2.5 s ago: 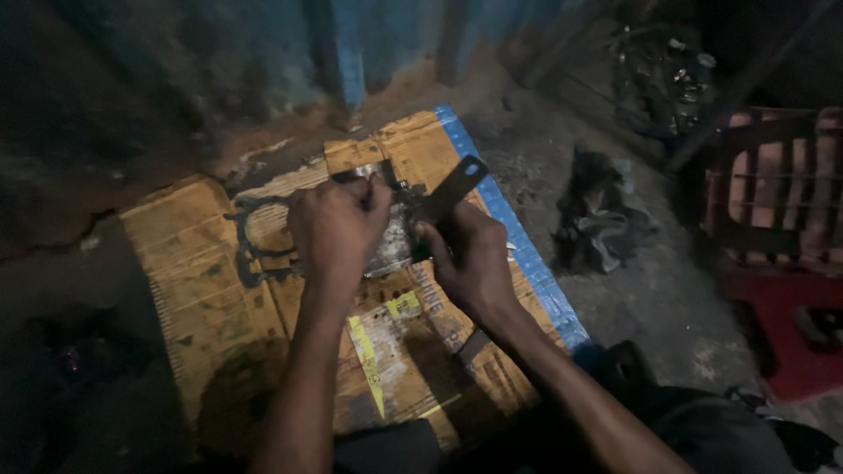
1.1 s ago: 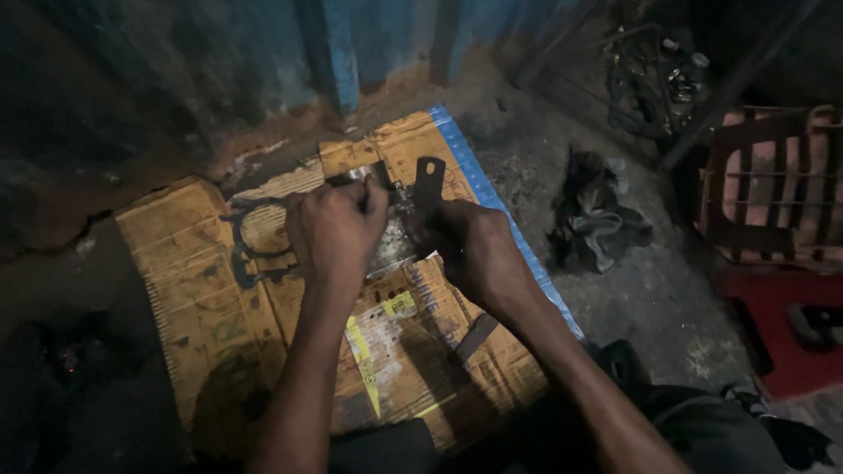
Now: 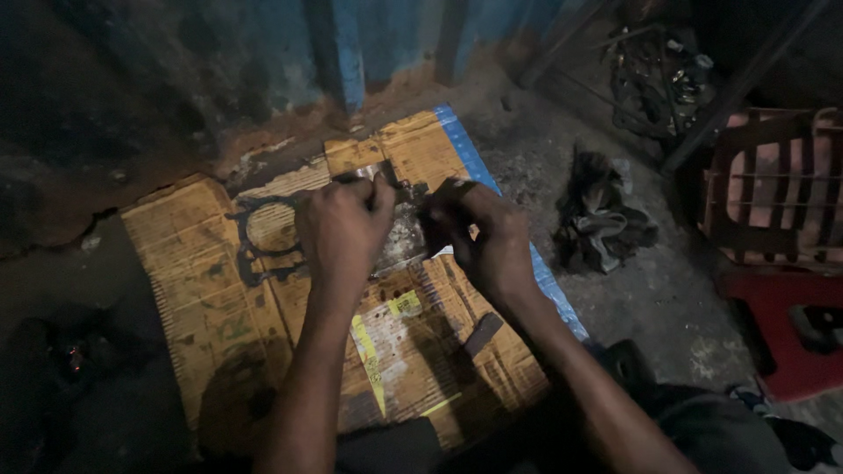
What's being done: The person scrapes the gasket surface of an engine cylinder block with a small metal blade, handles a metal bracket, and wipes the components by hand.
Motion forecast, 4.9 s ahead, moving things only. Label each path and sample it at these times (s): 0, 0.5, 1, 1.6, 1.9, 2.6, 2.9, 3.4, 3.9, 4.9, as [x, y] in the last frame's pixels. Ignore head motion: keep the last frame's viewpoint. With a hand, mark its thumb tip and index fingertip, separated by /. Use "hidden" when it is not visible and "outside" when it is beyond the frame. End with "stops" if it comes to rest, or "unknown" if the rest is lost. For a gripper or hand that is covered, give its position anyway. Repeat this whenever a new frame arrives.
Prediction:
flat metal scraper blade with a hole: [441, 203] [472, 168] [437, 185] [445, 190] [438, 191] [432, 179] [435, 173] [426, 176] [435, 175] [417, 193]
left hand: [379, 179]/[375, 210] [381, 174]/[375, 206] [384, 181]/[379, 211] [383, 179]/[372, 192] [383, 184]/[375, 198] [345, 158]/[381, 189] [335, 155]/[380, 194] [333, 164]/[381, 199] [318, 167]/[388, 200] [293, 164]/[372, 173]
right hand: [442, 219]/[439, 209] [443, 199]/[447, 189] [435, 208]/[433, 198] [434, 207]/[433, 204] [433, 209]/[432, 204] [417, 209]/[423, 204] [418, 209]/[418, 206] [408, 209]/[411, 205] [409, 208]/[418, 200] [392, 216]/[403, 226]

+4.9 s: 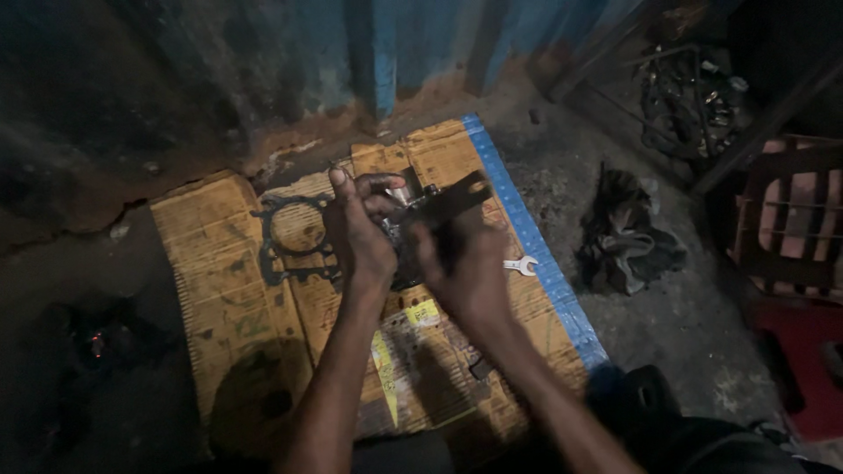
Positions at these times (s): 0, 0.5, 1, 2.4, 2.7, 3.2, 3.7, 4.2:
flat metal scraper blade with a hole: [445, 204] [460, 196] [452, 201] [424, 211] [419, 212] [412, 220] [400, 214] [510, 180]
right hand: [418, 225]/[429, 236] [427, 221]/[432, 224] [412, 229]/[419, 232] [406, 243]/[410, 231] [404, 250]/[412, 242] [403, 263]/[415, 252] [400, 256]/[407, 242] [469, 213]/[471, 201]

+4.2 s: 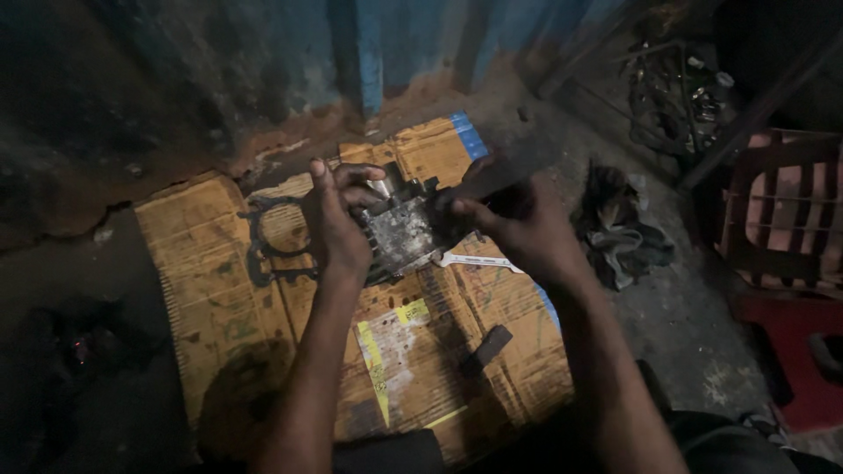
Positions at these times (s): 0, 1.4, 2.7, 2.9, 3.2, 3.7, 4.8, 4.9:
flat metal scraper blade with a hole: [495, 176] [479, 210] [429, 229] [487, 192] [436, 211] [441, 209] [454, 205] [424, 220]
left hand: [304, 165]/[375, 178] [309, 157]/[375, 174] [311, 153]/[371, 173] [307, 154]/[370, 172] [314, 158]/[372, 179] stops
right hand: [455, 211]/[457, 198] [429, 235]/[432, 233] [413, 244]/[429, 234] [436, 220]/[447, 218] [410, 229]/[418, 227] [418, 231]/[434, 231] [415, 227]/[441, 223] [415, 236]/[433, 235]

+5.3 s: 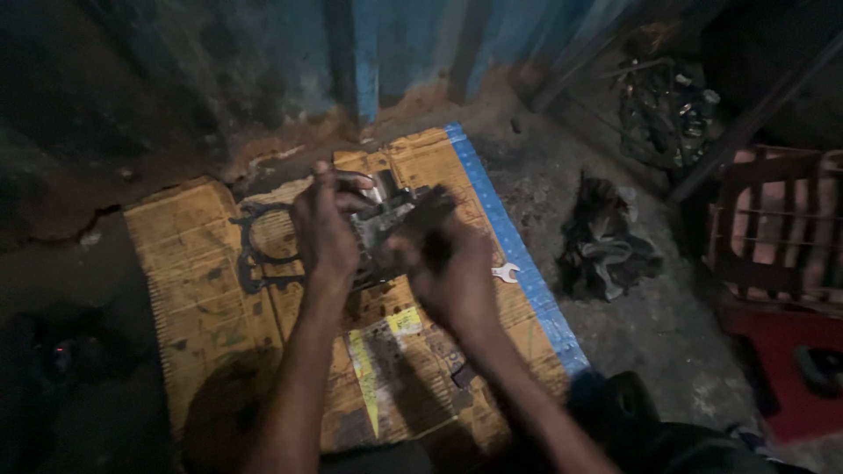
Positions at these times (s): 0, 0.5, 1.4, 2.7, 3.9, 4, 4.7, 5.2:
flat metal scraper blade with a hole: [418, 225] [466, 200] [434, 214] [418, 226] [423, 216] [448, 203] [430, 208] [410, 221]
right hand: [400, 235]/[424, 239] [431, 214]/[448, 218] [410, 233]/[429, 243] [430, 226]/[443, 238] [413, 230]/[426, 229] [425, 223]/[432, 220] [424, 224]/[433, 222] [403, 226]/[417, 236]

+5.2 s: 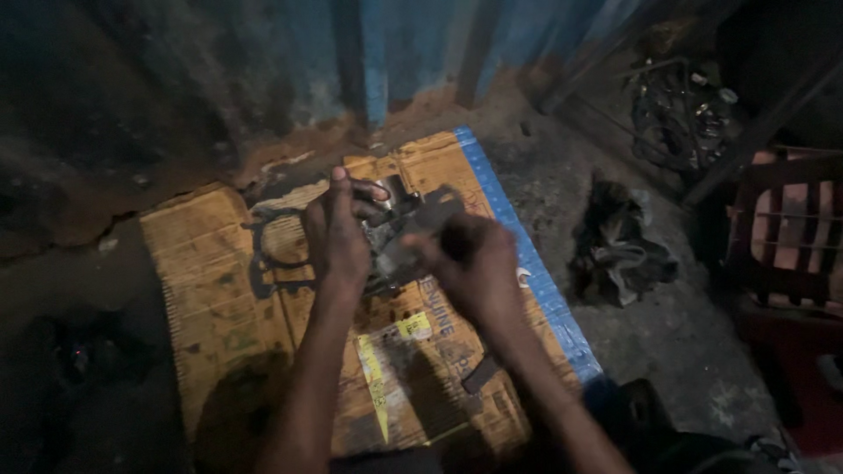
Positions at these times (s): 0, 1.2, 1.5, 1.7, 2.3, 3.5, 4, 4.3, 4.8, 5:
flat metal scraper blade with a hole: [420, 228] [434, 230] [417, 239] [453, 221] [457, 204] [439, 213] [438, 206] [448, 207] [446, 219] [449, 214]
left hand: [331, 167]/[379, 198] [332, 167]/[378, 198] [335, 168]/[381, 201] [334, 167]/[381, 199] [340, 177]/[384, 210] [315, 189]/[383, 204] [316, 186]/[384, 201] [315, 179]/[384, 200] [326, 177]/[383, 203] [325, 180]/[382, 203]
right hand: [413, 232]/[427, 242] [426, 249]/[450, 255] [413, 245]/[437, 255] [435, 231]/[451, 247] [425, 218]/[431, 236] [423, 225]/[434, 237] [419, 226]/[433, 233] [425, 227]/[440, 238] [421, 229]/[430, 229] [423, 234]/[425, 236]

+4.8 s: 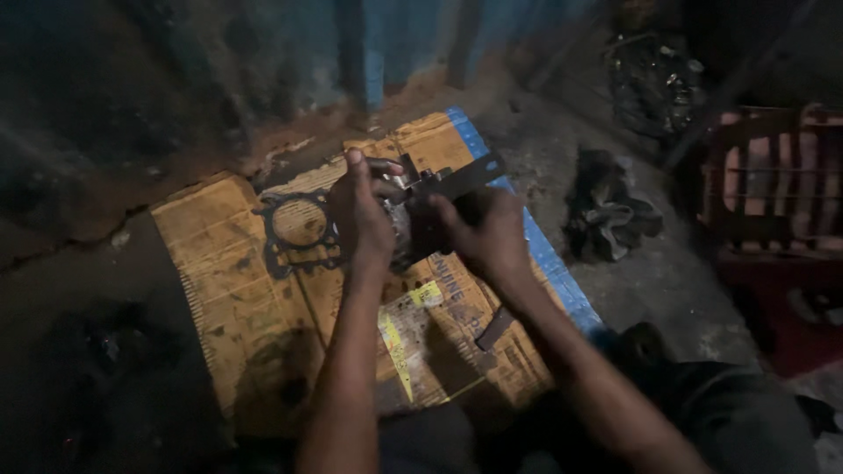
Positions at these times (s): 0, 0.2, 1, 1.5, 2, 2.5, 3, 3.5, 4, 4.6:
flat metal scraper blade with a hole: [457, 183] [459, 179] [452, 193] [454, 195] [458, 176] [434, 192] [562, 121] [465, 173] [459, 190] [439, 202]
left hand: [345, 152]/[395, 176] [345, 154]/[394, 176] [344, 160]/[393, 178] [359, 162]/[402, 182] [347, 162]/[397, 176] [352, 163]/[400, 177] [380, 168]/[409, 188] [366, 167]/[401, 182] [368, 163]/[404, 183] [369, 169]/[407, 188]
right hand: [436, 194]/[442, 195] [437, 200]/[437, 203] [427, 212]/[431, 201] [432, 215]/[432, 206] [436, 193]/[446, 214] [424, 215]/[428, 211] [536, 133]/[529, 144] [461, 175]/[452, 184] [452, 197]/[454, 188] [428, 217]/[417, 195]

